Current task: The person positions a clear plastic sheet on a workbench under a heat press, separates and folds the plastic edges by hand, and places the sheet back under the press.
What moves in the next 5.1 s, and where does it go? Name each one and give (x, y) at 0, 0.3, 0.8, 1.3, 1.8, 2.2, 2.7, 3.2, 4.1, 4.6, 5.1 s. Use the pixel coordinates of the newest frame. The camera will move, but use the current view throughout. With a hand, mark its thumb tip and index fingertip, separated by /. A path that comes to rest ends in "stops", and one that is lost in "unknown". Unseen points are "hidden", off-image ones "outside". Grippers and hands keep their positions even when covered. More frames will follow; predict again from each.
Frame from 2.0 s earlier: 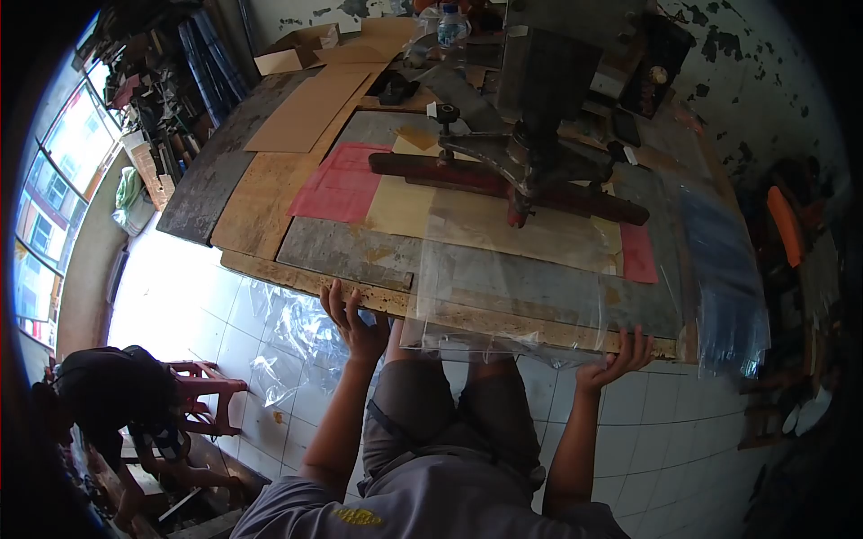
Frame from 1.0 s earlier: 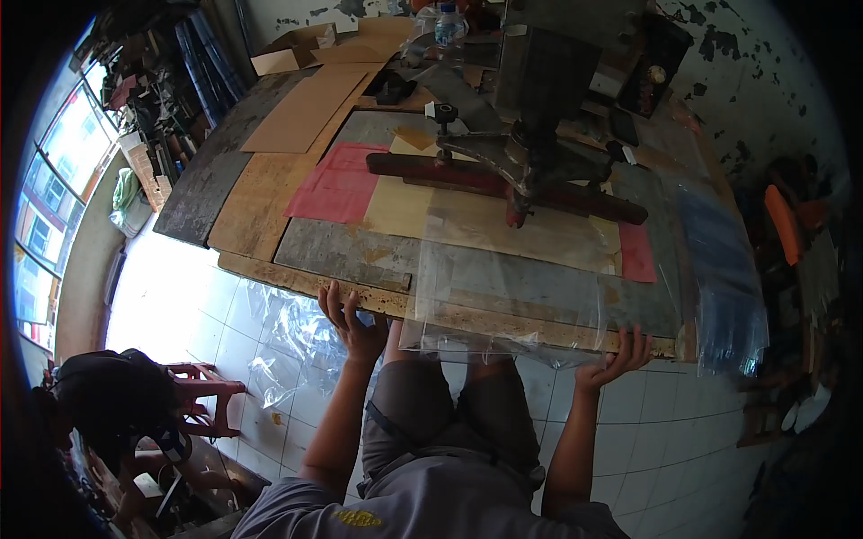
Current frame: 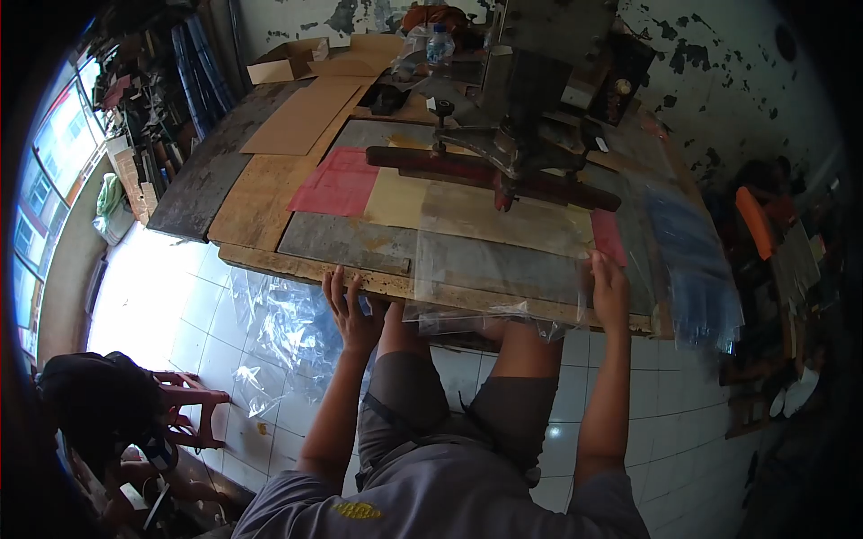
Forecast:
clear plastic sheet cover: (502, 256) (501, 252) (506, 313) (510, 276) (494, 279) (491, 275) (495, 278) (497, 279) (495, 291) (492, 300) (502, 305)
left hand: (369, 294)/(356, 275) (364, 301)/(355, 280) (365, 292)/(356, 266) (421, 231)/(412, 195) (412, 234)/(400, 200) (409, 233)/(399, 201) (412, 229)/(405, 201) (411, 231)/(405, 203) (412, 236)/(411, 223) (411, 239)/(404, 233) (425, 251)/(420, 239)
right hand: (599, 256)/(592, 255) (574, 236)/(577, 236) (604, 275)/(604, 265) (609, 271)/(616, 257) (595, 267)/(602, 254) (596, 269)/(603, 256) (593, 274)/(603, 260) (592, 275)/(601, 262) (590, 273)/(602, 254) (583, 271)/(589, 245) (587, 274)/(588, 247)

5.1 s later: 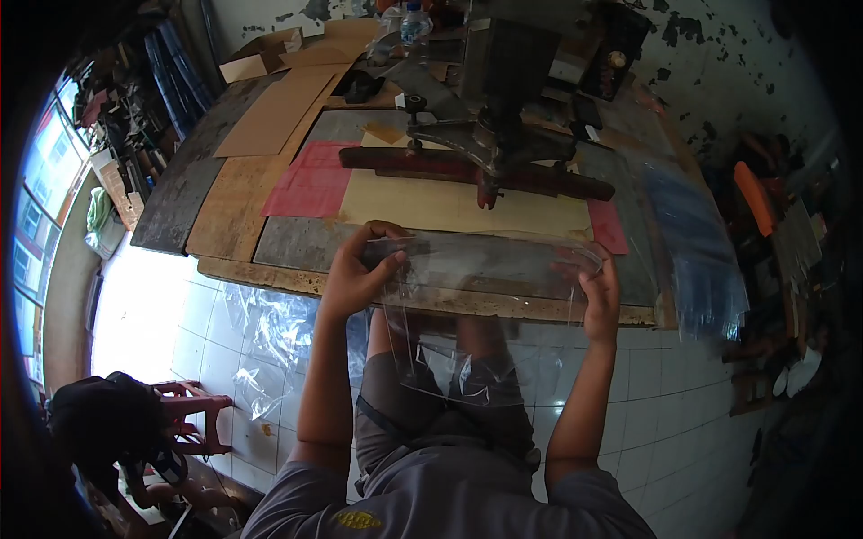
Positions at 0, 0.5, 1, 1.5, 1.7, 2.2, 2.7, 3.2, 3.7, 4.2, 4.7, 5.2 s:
clear plastic sheet cover: (488, 313) (498, 325) (500, 322) (499, 307) (497, 306) (500, 311) (502, 311) (511, 313) (523, 287) (560, 302) (558, 298) (585, 323)
left hand: (401, 257)/(395, 244) (420, 268)/(411, 234) (418, 269)/(404, 219) (408, 272)/(395, 213) (412, 258)/(405, 214) (415, 280)/(415, 269) (409, 274)/(407, 263) (396, 256)/(408, 263) (313, 292)/(346, 277) (422, 380)/(440, 337) (457, 399)/(471, 353) (514, 458)/(515, 399)
right hand: (582, 273)/(584, 242) (593, 283)/(597, 257) (593, 282)/(602, 260) (590, 281)/(598, 259) (588, 278)/(594, 248) (598, 293)/(581, 262) (595, 282)/(579, 266) (604, 286)/(585, 276) (516, 449)/(521, 431) (498, 418)/(507, 407) (497, 419)/(514, 397) (562, 363)/(604, 322)

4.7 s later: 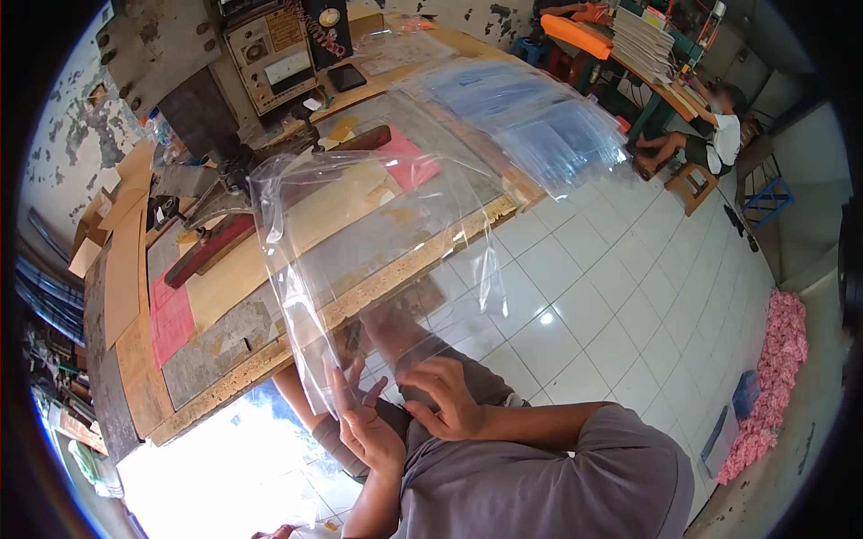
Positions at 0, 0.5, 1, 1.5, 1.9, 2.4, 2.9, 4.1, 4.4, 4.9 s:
clear plastic sheet cover: (374, 267) (407, 272) (417, 315) (392, 328) (390, 329) (396, 328) (390, 334) (378, 345) (383, 343) (385, 353)
left hand: (344, 417)/(337, 368) (453, 429)/(409, 378) (330, 398)/(342, 397) (297, 426)/(298, 353) (287, 402)/(294, 353) (294, 423)/(256, 371) (356, 418)/(293, 338) (333, 394)/(288, 306) (365, 387)/(309, 310) (377, 397)/(309, 321)
right hand: (411, 405)/(403, 379) (410, 323)/(414, 260) (425, 344)/(384, 274) (345, 411)/(319, 347) (351, 428)/(313, 376) (349, 426)/(305, 384) (357, 379)/(311, 375) (435, 344)/(327, 344) (441, 332)/(331, 348) (430, 313)/(330, 333)

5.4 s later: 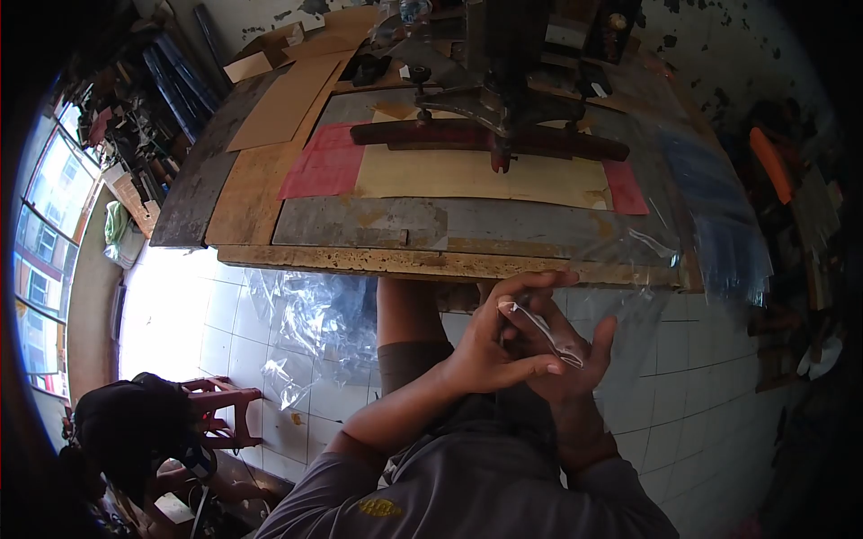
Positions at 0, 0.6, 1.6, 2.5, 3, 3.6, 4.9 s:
clear plastic sheet cover: (584, 337) (580, 340) (558, 327) (571, 343) (570, 373) (558, 386) (578, 360)
left hand: (560, 375)/(547, 273) (559, 365)/(538, 262) (427, 310)/(473, 288) (435, 317)/(458, 269) (481, 407)/(515, 246) (496, 292)/(492, 290) (492, 397)/(532, 248)
right hand: (614, 318)/(532, 296) (620, 318)/(549, 292) (533, 362)/(464, 301) (552, 346)/(566, 290) (498, 368)/(526, 299) (491, 385)/(491, 318) (485, 336)/(533, 272)

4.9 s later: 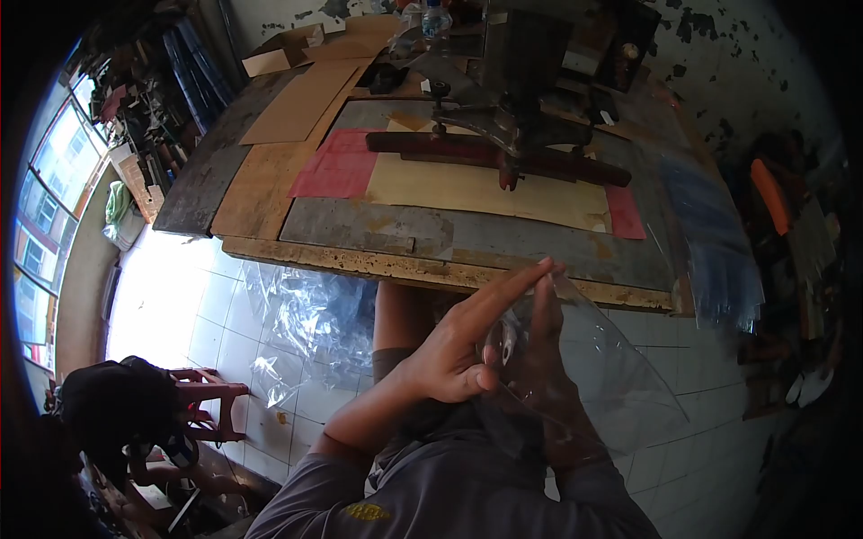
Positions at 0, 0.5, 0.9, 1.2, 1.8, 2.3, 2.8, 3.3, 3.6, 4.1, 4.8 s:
clear plastic sheet cover: (573, 367) (557, 369) (540, 361) (532, 352) (583, 352) (576, 352) (583, 345) (590, 342) (595, 339) (600, 338) (601, 350)
left hand: (496, 393)/(537, 261) (504, 403)/(538, 263) (514, 397)/(535, 254) (528, 379)/(531, 274) (486, 385)/(481, 365) (465, 363)/(453, 357) (479, 407)/(458, 330) (500, 413)/(464, 296) (491, 377)/(479, 307) (500, 350)/(499, 334) (502, 342)/(492, 335)
right hand: (486, 342)/(535, 284) (468, 355)/(505, 300) (469, 380)/(502, 327) (550, 382)/(624, 292) (672, 366)/(690, 278) (665, 352)/(690, 274) (698, 345)/(695, 266) (711, 333)/(700, 258) (709, 323)/(692, 253) unknown

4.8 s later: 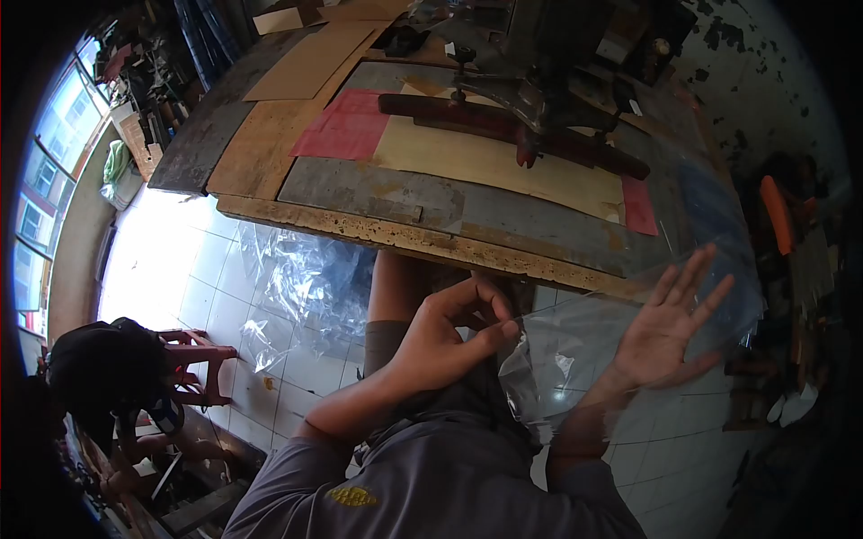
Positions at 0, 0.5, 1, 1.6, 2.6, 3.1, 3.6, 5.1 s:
clear plastic sheet cover: (614, 348) (564, 353) (531, 351) (524, 360) (515, 330) (534, 352) (552, 369) (546, 360)
left hand: (513, 329)/(502, 320) (505, 327)/(503, 323) (482, 304)/(477, 305) (459, 397)/(472, 292) (390, 344)/(388, 326) (441, 308)/(444, 295) (481, 336)/(500, 310) (501, 329)/(493, 310)
right hand: (726, 355)/(726, 272) (691, 372)/(681, 273) (611, 386)/(609, 263) (455, 408)/(453, 359) (554, 341)/(611, 286) (488, 399)/(475, 342) (523, 392)/(508, 289) (575, 376)/(488, 342)

